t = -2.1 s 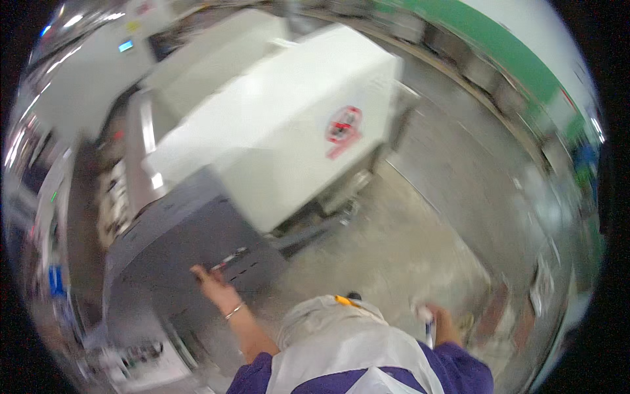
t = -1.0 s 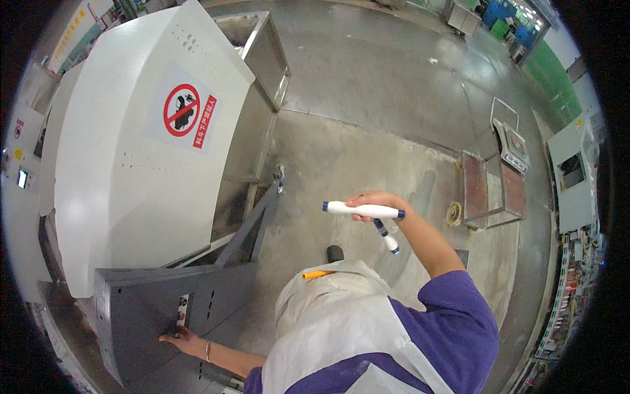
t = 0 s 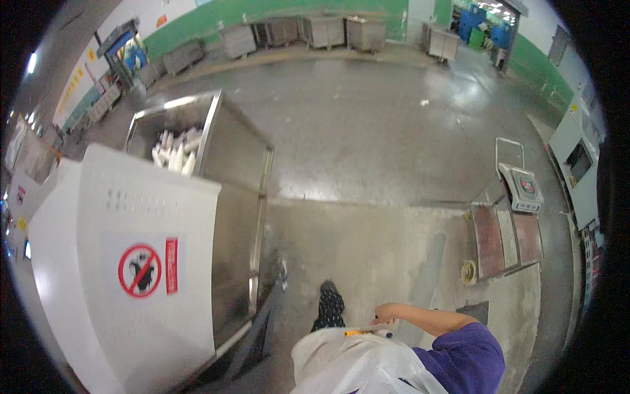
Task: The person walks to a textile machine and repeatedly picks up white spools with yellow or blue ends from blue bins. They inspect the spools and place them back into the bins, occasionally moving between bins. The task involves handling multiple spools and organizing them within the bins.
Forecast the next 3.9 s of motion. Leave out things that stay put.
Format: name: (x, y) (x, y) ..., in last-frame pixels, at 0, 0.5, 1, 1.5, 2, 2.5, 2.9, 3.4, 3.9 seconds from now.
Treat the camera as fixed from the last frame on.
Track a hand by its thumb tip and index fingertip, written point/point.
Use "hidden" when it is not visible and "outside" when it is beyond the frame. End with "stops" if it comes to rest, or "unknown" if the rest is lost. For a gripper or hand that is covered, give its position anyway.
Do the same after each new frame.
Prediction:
pair of white spools with blue ends: (382, 332) (384, 229) hidden hidden hidden hidden hidden hidden hidden
left hand: outside (282, 253)/(284, 259) (316, 132)/(314, 135) (288, 101)/(287, 104) (251, 96)/(249, 100) (225, 110)/(224, 115) (178, 118)/(178, 122) (182, 135)/(184, 135) (122, 193)/(124, 193)
right hand: (370, 325)/(382, 324) (381, 223)/(379, 231) (368, 138)/(364, 149) (370, 110)/(373, 111) (311, 76)/(312, 79) (217, 71)/(217, 73) (210, 90)/(212, 91) (127, 126)/(127, 128) (132, 148)/(134, 148)

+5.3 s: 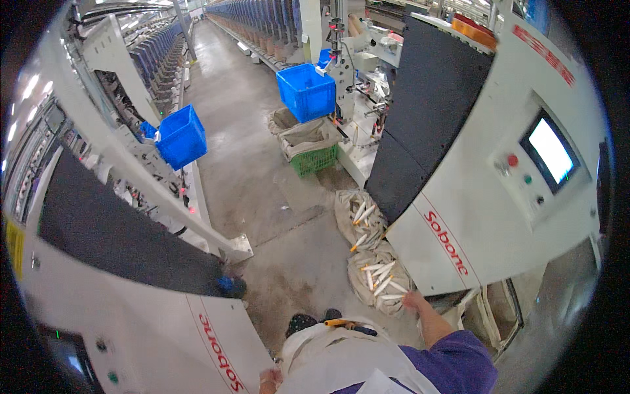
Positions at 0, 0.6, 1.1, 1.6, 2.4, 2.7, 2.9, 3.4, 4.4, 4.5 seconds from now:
left hand: (277, 360)/(279, 364) (242, 170)/(243, 173) (306, 152)/(302, 154) (321, 153)/(317, 151) (320, 153)/(317, 152) (324, 150)/(321, 148) (325, 149)/(322, 148) (324, 151)/(322, 149) (311, 122)/(310, 125) (309, 119)/(308, 122)
right hand: (403, 298)/(403, 298) (391, 190)/(391, 190) (367, 149)/(366, 149) (371, 140)/(371, 136) (381, 131)/(381, 132) (380, 130)/(381, 132) (381, 129)/(382, 131) (379, 134)/(381, 135) (366, 152)/(366, 154) (365, 149)/(365, 151)

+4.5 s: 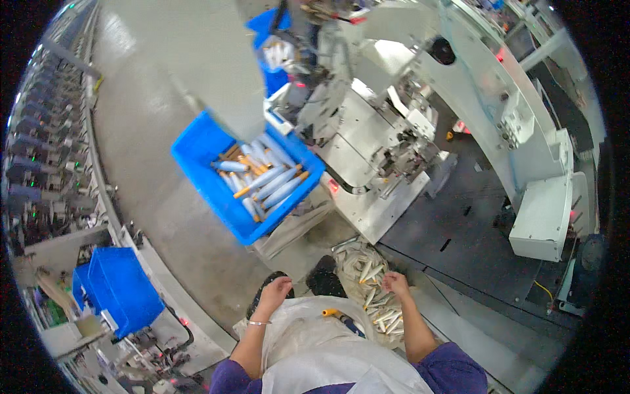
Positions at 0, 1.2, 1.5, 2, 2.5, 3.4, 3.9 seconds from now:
white spool with yellow ends: hidden hidden hidden (292, 203) (206, 186) (145, 150) (122, 184)
white spool with yellow ends: hidden hidden hidden (284, 220) (197, 215) (149, 180) (125, 215)
white spool with yellow ends: hidden hidden hidden (227, 162) (175, 216) (132, 193) (110, 213)
left hand: (290, 285)/(288, 281) (269, 191)/(270, 194) (261, 184)/(259, 184) (225, 149)/(220, 144) (176, 167)/(178, 165) (107, 140)/(124, 131) (96, 172)/(118, 155)
right hand: (386, 277)/(384, 274) (291, 200)/(293, 200) (289, 213)/(287, 206) (286, 225)/(299, 215) (199, 218)/(215, 200) (276, 189)/(274, 190) (129, 200)/(136, 171)

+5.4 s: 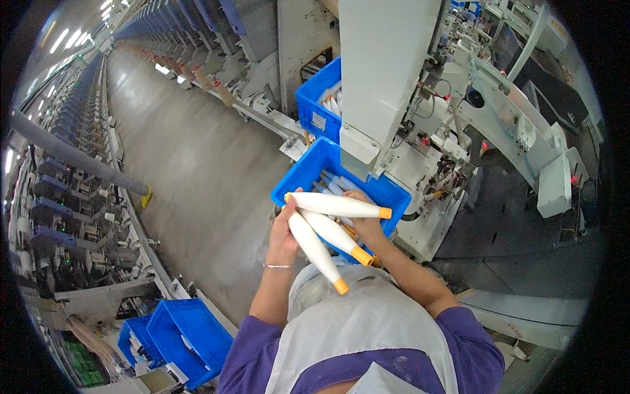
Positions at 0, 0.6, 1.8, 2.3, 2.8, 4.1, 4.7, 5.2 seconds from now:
white spool with yellow ends: (337, 205) (378, 182) (319, 205) (378, 226) (348, 204) (282, 206) (309, 204) (322, 206)
white spool with yellow ends: (333, 233) (321, 231) (322, 229) (245, 204) (352, 234) (294, 231) (318, 231) (343, 241)
white spool with yellow ends: (314, 248) (301, 247) (301, 238) (239, 221) (333, 245) (272, 244) (294, 241) (320, 248)
left hand: (290, 197)/(300, 191) (286, 191)/(297, 182) (284, 190)/(292, 185) (205, 188)/(209, 191) (302, 191)/(322, 190) (234, 201)/(245, 190) (267, 186)/(281, 183) (302, 194)/(309, 188)
right hand: (343, 207)/(342, 198) (360, 195)/(362, 184) (448, 217)/(455, 203) (379, 229)/(373, 226) (353, 220)/(366, 211) (402, 206)/(401, 216) (355, 226)/(347, 211) (334, 220)/(333, 198)

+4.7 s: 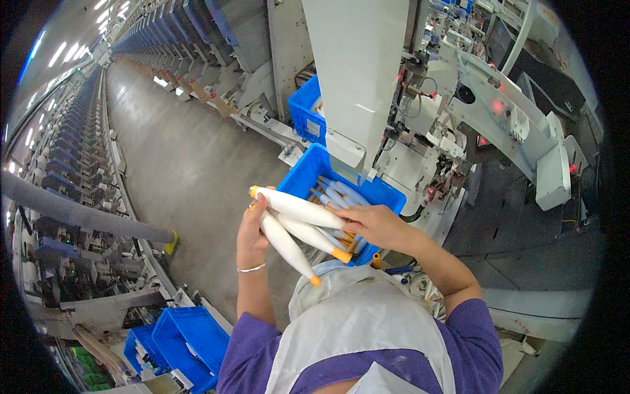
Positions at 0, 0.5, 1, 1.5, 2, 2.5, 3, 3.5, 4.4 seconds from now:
white spool with yellow ends: (299, 209) (313, 211) (303, 211) (291, 203) (302, 205) (282, 195) (297, 209) (259, 203) (279, 204)
white spool with yellow ends: (309, 234) (334, 244) (309, 236) (304, 229) (304, 228) (297, 224) (299, 250) (276, 229) (296, 227)
white spool with yellow ends: (286, 245) (312, 251) (291, 249) (286, 244) (295, 247) (280, 241) (282, 256) (262, 247) (282, 248)
left hand: (258, 193)/(272, 189) (292, 199)/(299, 194) (261, 198)/(269, 192) (248, 197)/(257, 189) (265, 199)/(269, 192) (247, 205)/(251, 194) (252, 220)/(261, 205) (229, 215)/(231, 204) (251, 210)/(254, 203)
right hand: (345, 229)/(337, 214) (325, 224)/(323, 202) (383, 231)/(379, 227) (450, 210)/(450, 204) (317, 236)/(322, 236) (395, 210)/(393, 216) (291, 231)/(287, 226) (400, 212)/(402, 209) (365, 233)/(368, 242)

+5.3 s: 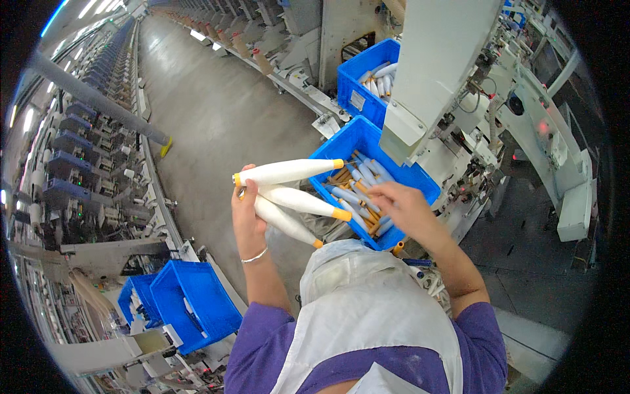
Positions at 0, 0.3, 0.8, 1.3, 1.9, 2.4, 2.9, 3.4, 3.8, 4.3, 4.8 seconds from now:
white spool with yellow ends: (287, 171) (298, 175) (269, 159) (287, 160) (315, 153) (296, 154) (286, 150) (284, 144) (302, 144) (287, 143) (291, 150)
white spool with yellow ends: (300, 201) (307, 211) (287, 181) (302, 179) (330, 174) (312, 170) (300, 166) (302, 161) (322, 162) (307, 159) (311, 178)
white spool with yellow ends: (283, 221) (287, 223) (281, 209) (297, 210) (313, 199) (309, 202) (302, 200) (301, 198) (311, 195) (305, 193) (295, 197)
left hand: (250, 178)/(252, 167) (250, 179)/(255, 166) (234, 172)/(238, 164) (250, 172)/(256, 163) (282, 158)/(286, 153) (263, 166)/(270, 161) (253, 168)/(262, 162) (249, 160)/(256, 153) (270, 155)/(273, 149) (254, 159)/(259, 152) (259, 163)/(258, 149)
right hand: (379, 199)/(373, 190) (345, 217)/(334, 211) (426, 201)/(428, 184) (340, 220)/(345, 218) (337, 222)/(342, 216) (392, 210)/(391, 202) (370, 227)/(371, 230) (408, 198)/(407, 188) (354, 221)/(350, 213) (396, 222)/(393, 217) (471, 220)/(476, 199)

